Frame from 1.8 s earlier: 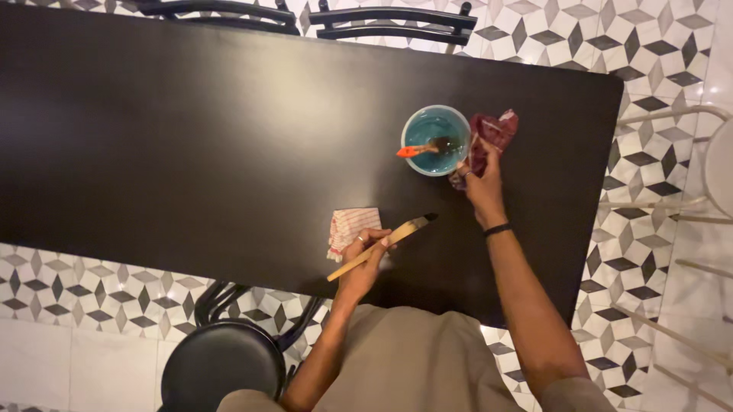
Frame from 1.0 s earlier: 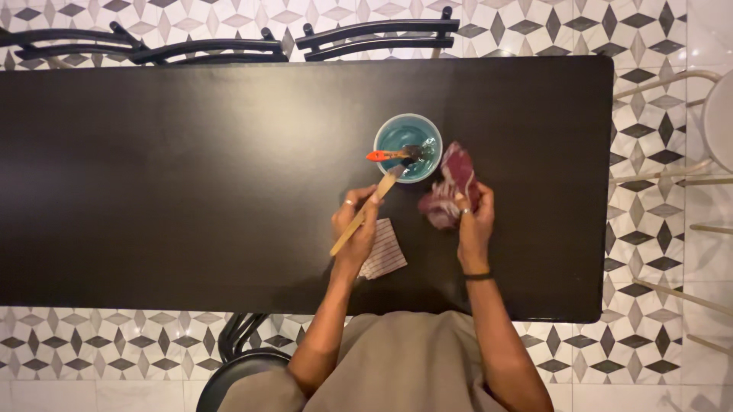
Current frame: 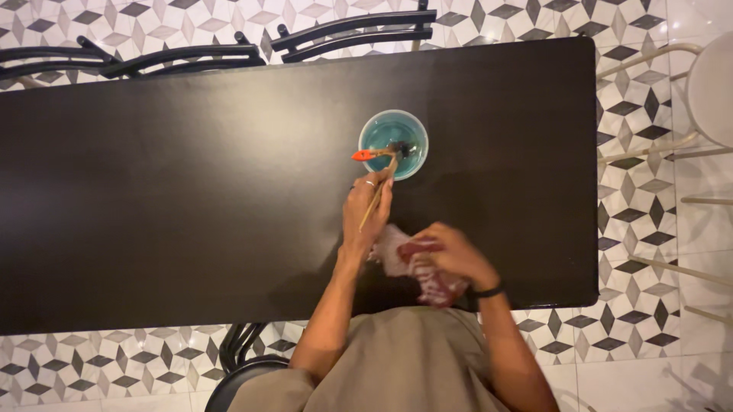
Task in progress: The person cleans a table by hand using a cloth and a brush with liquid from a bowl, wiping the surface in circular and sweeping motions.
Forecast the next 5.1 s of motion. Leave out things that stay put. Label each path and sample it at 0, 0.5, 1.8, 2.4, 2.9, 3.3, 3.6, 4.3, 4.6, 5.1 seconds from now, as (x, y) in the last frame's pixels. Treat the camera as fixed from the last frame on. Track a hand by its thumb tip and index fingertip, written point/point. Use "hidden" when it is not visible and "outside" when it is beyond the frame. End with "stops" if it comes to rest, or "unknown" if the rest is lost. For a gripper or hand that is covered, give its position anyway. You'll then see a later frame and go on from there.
long wooden-handled paintbrush: (378, 192) (377, 196) (406, 189) (409, 180) (408, 186) (405, 175) stops
maroon patterned cloth: (434, 272) (517, 228) (478, 123) (453, 108) (458, 122) stops
white cloth with red stripes: (392, 250) (496, 183) (477, 90) (478, 76) (473, 92) (473, 92) (473, 92) (473, 92) (466, 98) (477, 89)
left hand: (389, 183)/(386, 174) (383, 191)/(380, 179) (390, 183)/(386, 174) (392, 179)/(387, 171) (395, 176)/(385, 168) (401, 172)/(381, 162) (392, 180)/(382, 185) (456, 155)/(460, 127) (477, 150)/(479, 115) (452, 112)/(449, 99)
right hand: (420, 259)/(417, 243) (541, 202)/(533, 187) (499, 105)/(499, 99) (450, 112)/(469, 93) (478, 169)/(493, 144) (504, 248)/(504, 231) (518, 241)/(517, 226) (506, 241)/(502, 226) stops

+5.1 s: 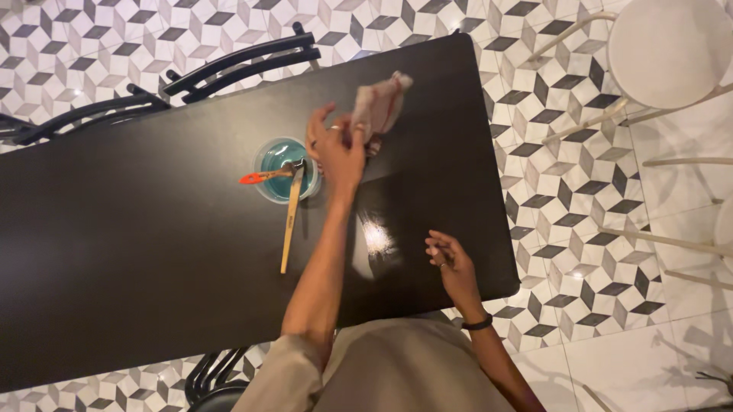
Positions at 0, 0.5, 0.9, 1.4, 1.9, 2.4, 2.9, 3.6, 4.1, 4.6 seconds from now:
maroon patterned cloth: (357, 142) (357, 142) (358, 108) (358, 120) stops
white cloth with red stripes: (379, 106) (365, 229) (360, 216) (358, 174) (360, 178) (363, 191) (377, 225) (397, 284) (386, 213) (384, 172)
left hand: (359, 131)/(352, 118) (340, 230)/(341, 216) (349, 218)/(341, 209) (358, 191)/(334, 169) (364, 200)/(352, 167) (366, 207)/(356, 175) (380, 242)/(371, 212) (400, 301)/(393, 270) (385, 231)/(378, 202) (383, 193)/(373, 162)
right hand: (434, 249)/(432, 234) (395, 226)/(394, 203) (353, 148)/(352, 135) (370, 174)/(357, 153) (367, 196)/(357, 167) (369, 207)/(362, 176) (381, 241)/(379, 210) (403, 298)/(400, 269) (390, 230)/(385, 200) (383, 192)/(380, 160)

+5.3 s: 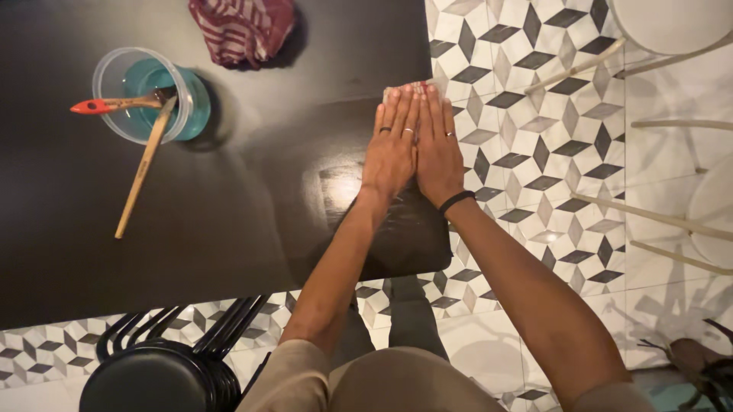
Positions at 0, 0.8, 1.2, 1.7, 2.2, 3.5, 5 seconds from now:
white cloth with red stripes: (413, 113) (441, 223) (415, 243) (371, 255) (350, 162) (350, 252) (285, 147)
left hand: (413, 141)/(416, 95) (430, 244)/(443, 208) (405, 262)/(418, 228) (364, 276)/(366, 240) (346, 186)/(341, 148) (340, 268)/(349, 234) (286, 165)/(277, 128)
right hand: (418, 135)/(424, 90) (435, 241)/(453, 209) (409, 258)/(429, 231) (370, 271)/(375, 240) (348, 184)/(351, 147) (349, 265)/(353, 235) (290, 159)/(280, 130)

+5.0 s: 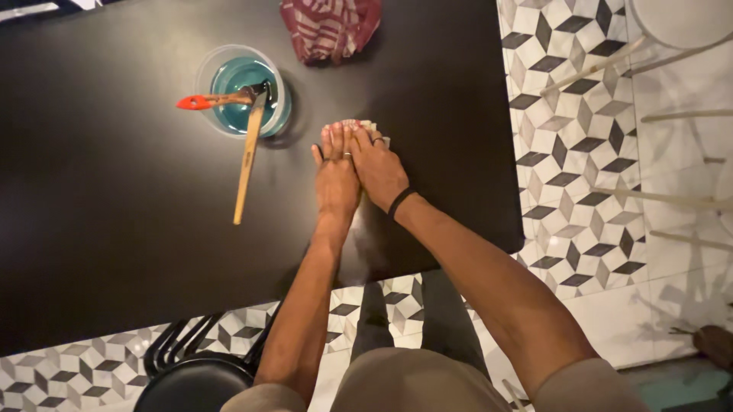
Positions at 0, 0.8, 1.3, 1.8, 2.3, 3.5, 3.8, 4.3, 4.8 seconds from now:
white cloth with red stripes: (356, 144) (467, 118) (448, 130) (359, 167) (364, 236) (377, 214) (387, 242) (398, 243) (422, 172)
left hand: (351, 162)/(347, 127) (465, 130)/(474, 97) (436, 146)/(448, 113) (354, 186)/(354, 153) (359, 261)/(358, 226) (373, 232)/(375, 199) (382, 263)/(385, 228) (397, 264)/(396, 231) (414, 193)/(424, 156)
right hand: (363, 155)/(356, 128) (481, 136)/(483, 101) (453, 148)/(455, 119) (366, 182)/(363, 162) (370, 254)/(367, 230) (385, 225)/(384, 205) (399, 255)/(394, 231) (411, 256)/(402, 233) (435, 184)/(433, 158)

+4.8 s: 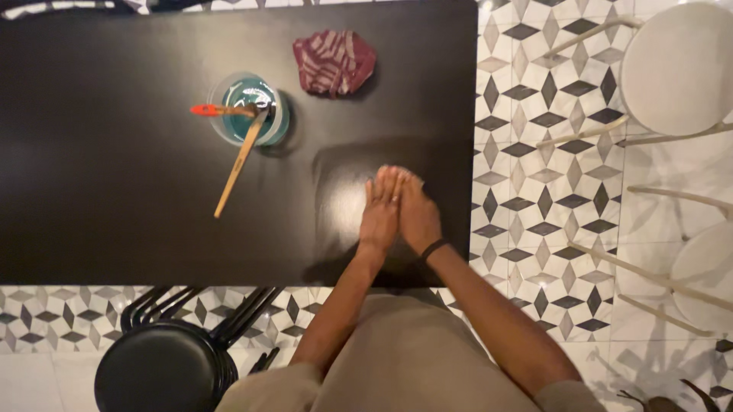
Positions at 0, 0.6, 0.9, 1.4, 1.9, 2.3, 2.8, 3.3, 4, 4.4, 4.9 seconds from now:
long wooden-handled paintbrush: (239, 162) (239, 162) (239, 162) (239, 162) (240, 157) (214, 164) (225, 178) (227, 172) (293, 188) (271, 191) (160, 196)
white cloth with red stripes: (397, 187) (425, 242) (382, 250) (319, 231) (302, 215) (321, 215) stops
left hand: (387, 203)/(400, 173) (423, 251)/(440, 225) (385, 257)/(404, 231) (285, 213)/(279, 198) (249, 173)/(241, 151) (213, 176)/(207, 156) (224, 180)/(223, 178) (222, 177)/(225, 173) (289, 191)/(290, 186) (269, 192)/(269, 186) (155, 202)/(156, 197)
right hand: (403, 198)/(405, 175) (427, 249)/(440, 222) (391, 261)/(402, 231) (341, 235)/(350, 213) (336, 224)/(353, 207) (343, 218)/(359, 206) (343, 217)/(357, 204) (361, 224)/(369, 204) (365, 233)/(374, 207) (370, 233)/(378, 207) (372, 232)/(382, 209)

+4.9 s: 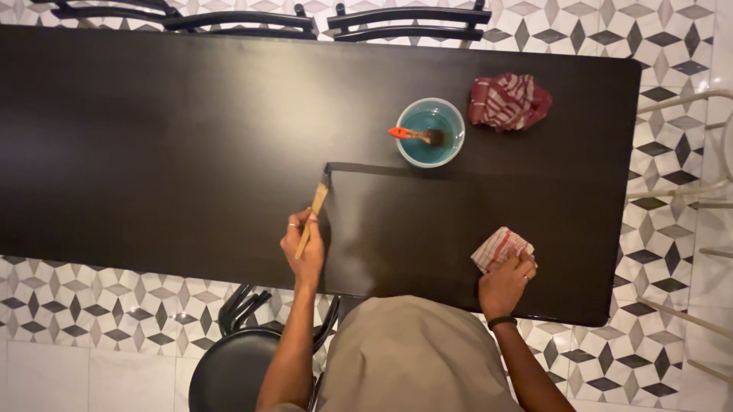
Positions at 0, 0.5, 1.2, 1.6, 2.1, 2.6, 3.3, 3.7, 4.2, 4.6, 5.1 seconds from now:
long wooden-handled paintbrush: (314, 212) (421, 243) (440, 241) (419, 313) (320, 227) (312, 214) (318, 362) (322, 324) (326, 256) (322, 226) (329, 220)
left hand: (311, 217)/(309, 212) (415, 245)/(413, 237) (435, 247)/(435, 236) (416, 315)/(419, 307) (316, 225)/(316, 220) (309, 219)/(308, 214) (318, 359)/(316, 352) (318, 325)/(316, 319) (329, 256)/(326, 248) (323, 225)/(320, 219) (326, 216)/(325, 212)
right hand: (497, 269)/(513, 248) (498, 270)/(516, 246) (501, 271)/(513, 245) (501, 271)/(515, 246) (504, 272)/(515, 247) (508, 276)/(520, 251) (508, 269)/(521, 245) (505, 268)/(516, 247) (494, 250)/(515, 243) stops

